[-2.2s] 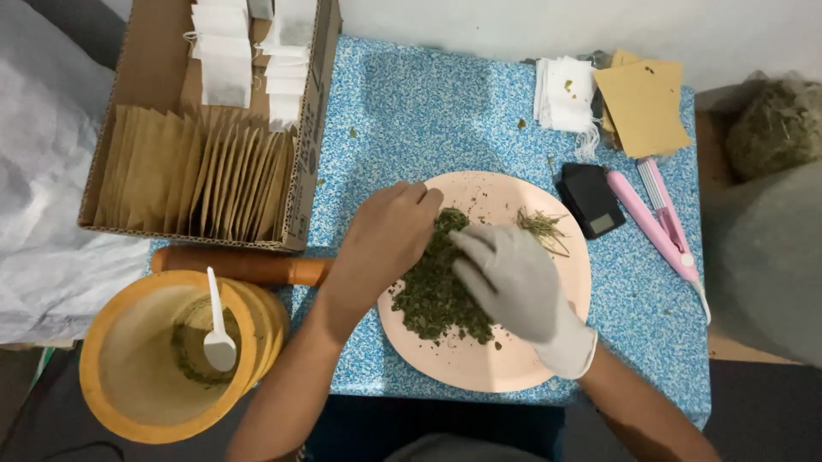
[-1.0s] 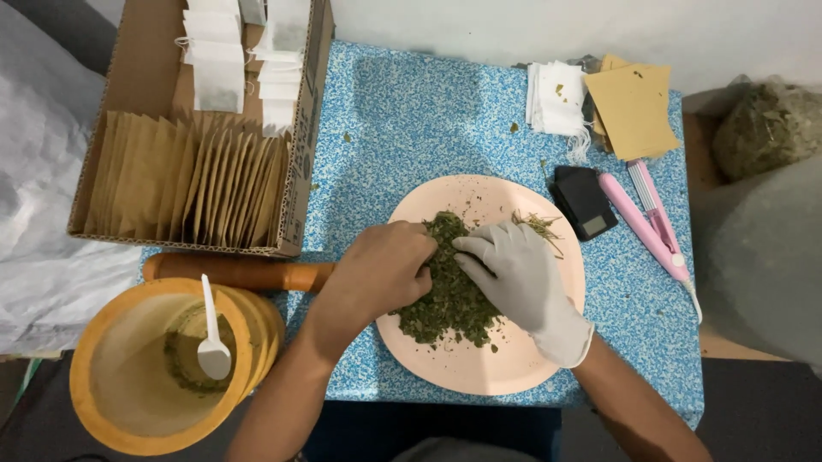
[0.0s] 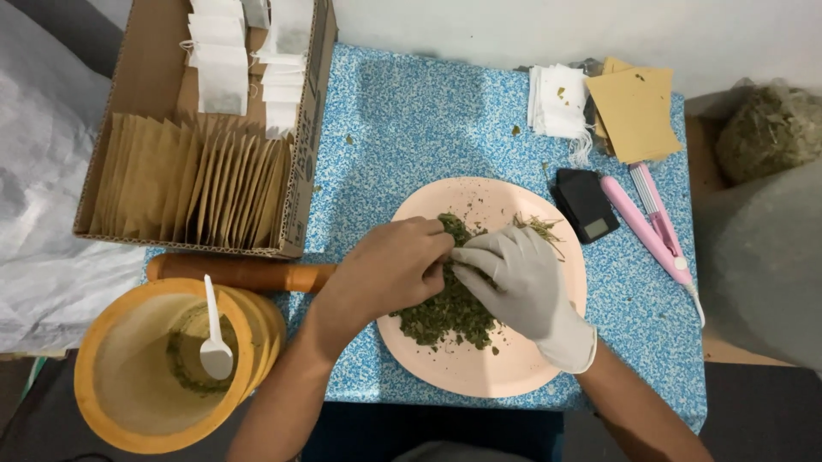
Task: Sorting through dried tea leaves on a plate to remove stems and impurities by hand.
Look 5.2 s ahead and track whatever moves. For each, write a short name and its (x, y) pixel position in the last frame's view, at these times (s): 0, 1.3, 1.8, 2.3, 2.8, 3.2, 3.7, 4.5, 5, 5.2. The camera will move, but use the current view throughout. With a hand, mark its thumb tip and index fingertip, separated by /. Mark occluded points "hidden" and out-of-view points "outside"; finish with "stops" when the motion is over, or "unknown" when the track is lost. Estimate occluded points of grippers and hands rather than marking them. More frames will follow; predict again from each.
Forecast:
pile of dried green tea leaves: (446, 298) (458, 288) (458, 287) (453, 293) (456, 295) (458, 300) (472, 296) stops
left hand: (437, 260)/(431, 270) (436, 244)/(440, 240) (438, 248)/(439, 243) (448, 254)/(451, 253) (457, 256)/(459, 260) (468, 255)/(465, 258) (476, 273)/(479, 261) (462, 277)/(468, 263) (479, 271)/(475, 260) (472, 264)/(469, 262)
right hand: (453, 265)/(458, 258) (547, 227)/(551, 220) (551, 228)/(556, 222) (470, 264)/(476, 249) (476, 255)/(483, 255) (476, 253)/(480, 255) (537, 229)/(540, 221) (497, 255)/(491, 246) (482, 264)/(491, 257) (480, 269)/(488, 264)

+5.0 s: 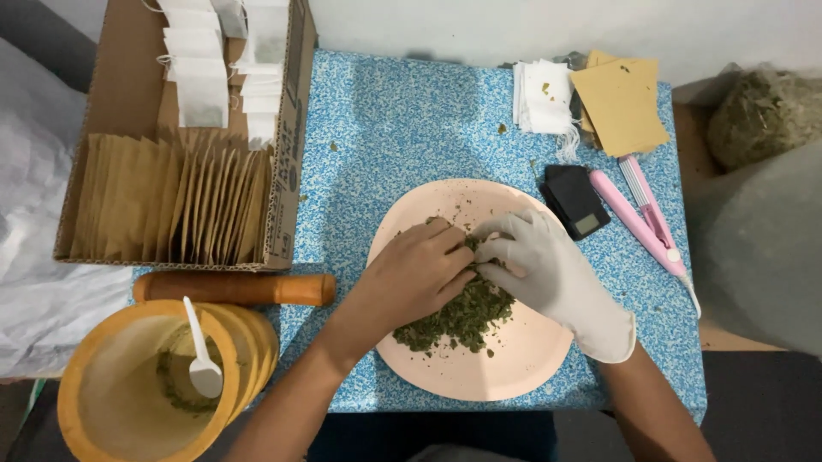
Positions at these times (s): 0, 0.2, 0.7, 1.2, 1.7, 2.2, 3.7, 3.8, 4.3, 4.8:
pile of dried green tea leaves: (462, 300) (458, 301) (455, 299) (460, 293) (454, 294) (425, 294) (444, 299) (445, 299) (457, 305) (463, 304)
left hand: (469, 273)/(466, 263) (462, 267)/(459, 265) (460, 260)/(452, 254) (452, 261)/(447, 254) (444, 253)/(444, 244) (404, 235)/(419, 212) (429, 243)/(440, 222) (435, 247)/(445, 229) (488, 274)/(492, 271) (492, 279)/(492, 283)
right hand: (473, 266)/(482, 258) (471, 270)/(479, 265) (469, 254)/(472, 254) (542, 219)/(541, 215) (545, 235)/(546, 221) (438, 291)/(443, 253) (461, 254)/(473, 232) (456, 251)/(468, 230) (463, 247)/(455, 223) (463, 246)/(453, 230)

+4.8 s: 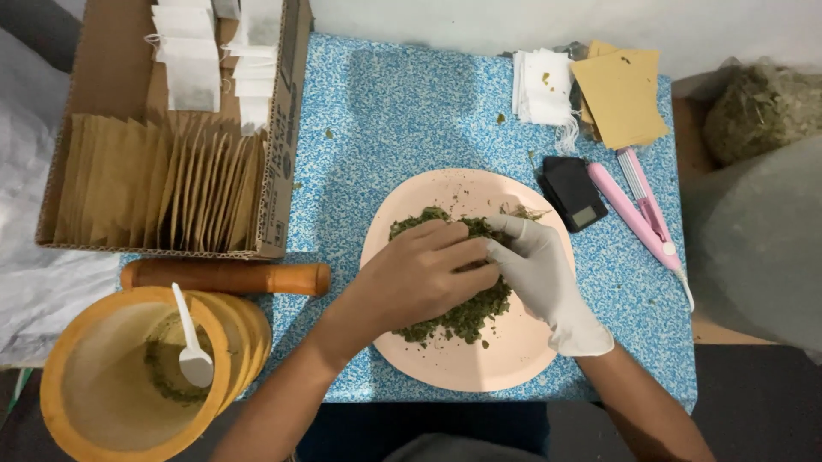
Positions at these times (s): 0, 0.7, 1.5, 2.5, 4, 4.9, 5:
pile of dried green tea leaves: (460, 295) (448, 296) (448, 296) (448, 296) (432, 298) (449, 284) (451, 285)
left hand: (489, 271)/(489, 274) (476, 246)/(477, 244) (470, 236)/(468, 238) (418, 220)/(421, 205) (438, 245)/(436, 233) (418, 238)/(430, 230) (423, 238)/(439, 233)
right hand: (460, 237)/(450, 221) (473, 250)/(480, 222) (480, 228)/(492, 229) (532, 211)/(533, 206) (445, 244)/(450, 241) (526, 214)/(529, 205) (528, 219)/(530, 205)

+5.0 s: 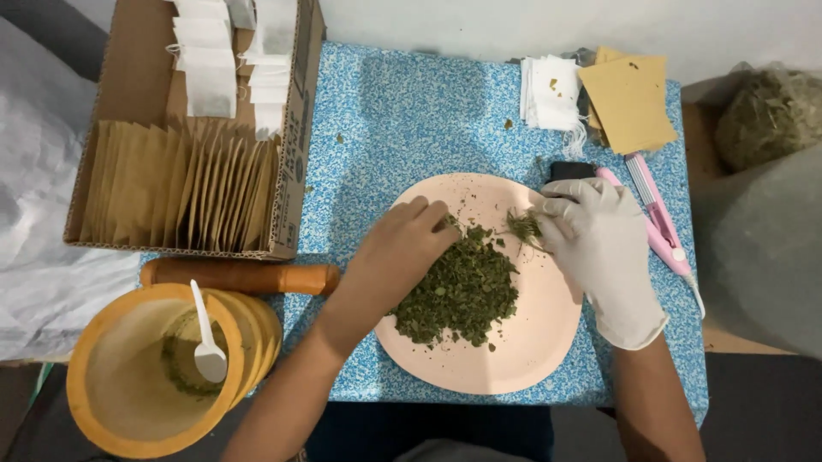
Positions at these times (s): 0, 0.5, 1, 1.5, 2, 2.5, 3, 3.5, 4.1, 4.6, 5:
pile of dried green tea leaves: (457, 287) (462, 290) (449, 296) (444, 293) (449, 291) (445, 297) (451, 289) (441, 302) (445, 300) (439, 297) (438, 297)
left hand: (431, 242)/(446, 237) (436, 241)/(448, 237) (443, 238)/(441, 229) (425, 244)/(419, 238) (439, 243)/(436, 239) (451, 248)/(449, 240) (425, 244)/(421, 228) (444, 259)/(439, 245) (447, 289)/(440, 270) (440, 268)/(437, 272) (449, 261)/(441, 267)
right hand: (535, 224)/(537, 210) (509, 223)/(517, 207) (466, 244)/(471, 238) (470, 248)/(475, 244) (467, 250)/(482, 248) (460, 251)/(471, 253) (533, 219)/(545, 216) (460, 271)/(459, 266) (456, 273)/(464, 267) (456, 272)/(464, 268) (460, 276)/(463, 256)

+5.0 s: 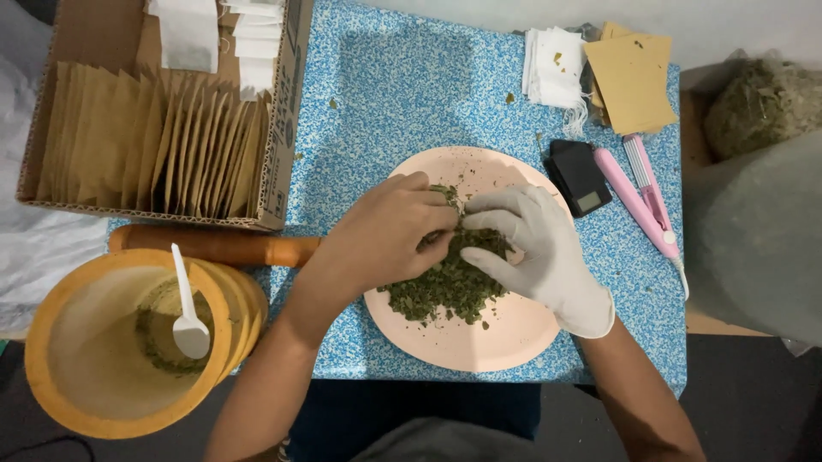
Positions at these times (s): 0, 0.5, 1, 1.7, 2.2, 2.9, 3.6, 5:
pile of dried green tea leaves: (447, 269) (458, 264) (465, 267) (450, 275) (455, 264) (462, 266) (465, 268) (459, 278)
left hand: (450, 236)/(441, 242) (451, 226)/(450, 224) (463, 241)/(456, 233) (458, 236)/(451, 225) (441, 228)/(439, 215) (449, 240)/(452, 226) (469, 250)/(468, 243) (477, 234)/(474, 221)
right hand: (461, 251)/(466, 231) (501, 209)/(507, 204) (526, 202)/(537, 196) (457, 238)/(465, 236) (511, 204)/(518, 201) (517, 213)/(523, 198) (490, 236)/(494, 230) (475, 239)/(488, 230)

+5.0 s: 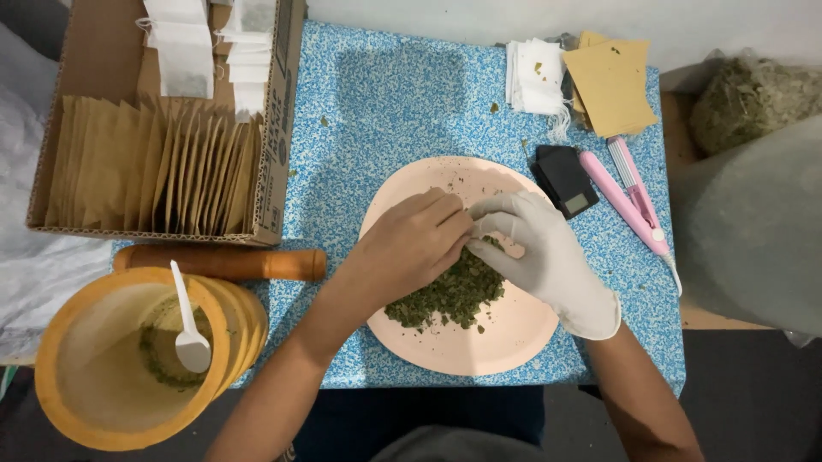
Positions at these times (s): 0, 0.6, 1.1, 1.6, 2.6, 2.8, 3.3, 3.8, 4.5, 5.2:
pile of dried green tea leaves: (450, 282) (451, 275) (451, 275) (448, 263) (426, 259) (423, 257) (431, 255) (427, 256) (431, 252) (419, 246)
left hand: (466, 240)/(463, 227) (464, 229)/(459, 220) (447, 215)/(452, 207) (415, 287)/(426, 284) (383, 287)/(401, 288) (414, 301)/(418, 297) (420, 288)/(417, 290) (416, 285)/(414, 293) (402, 283)/(406, 290) (419, 288)/(407, 297)
right hand: (464, 245)/(476, 235) (485, 225)/(493, 220) (532, 202)/(538, 194) (490, 226)/(486, 222) (419, 298)/(424, 291) (426, 289)/(429, 278) (423, 289)/(427, 279) (423, 286)/(428, 281) (431, 283)/(434, 284) (418, 294)/(427, 283)

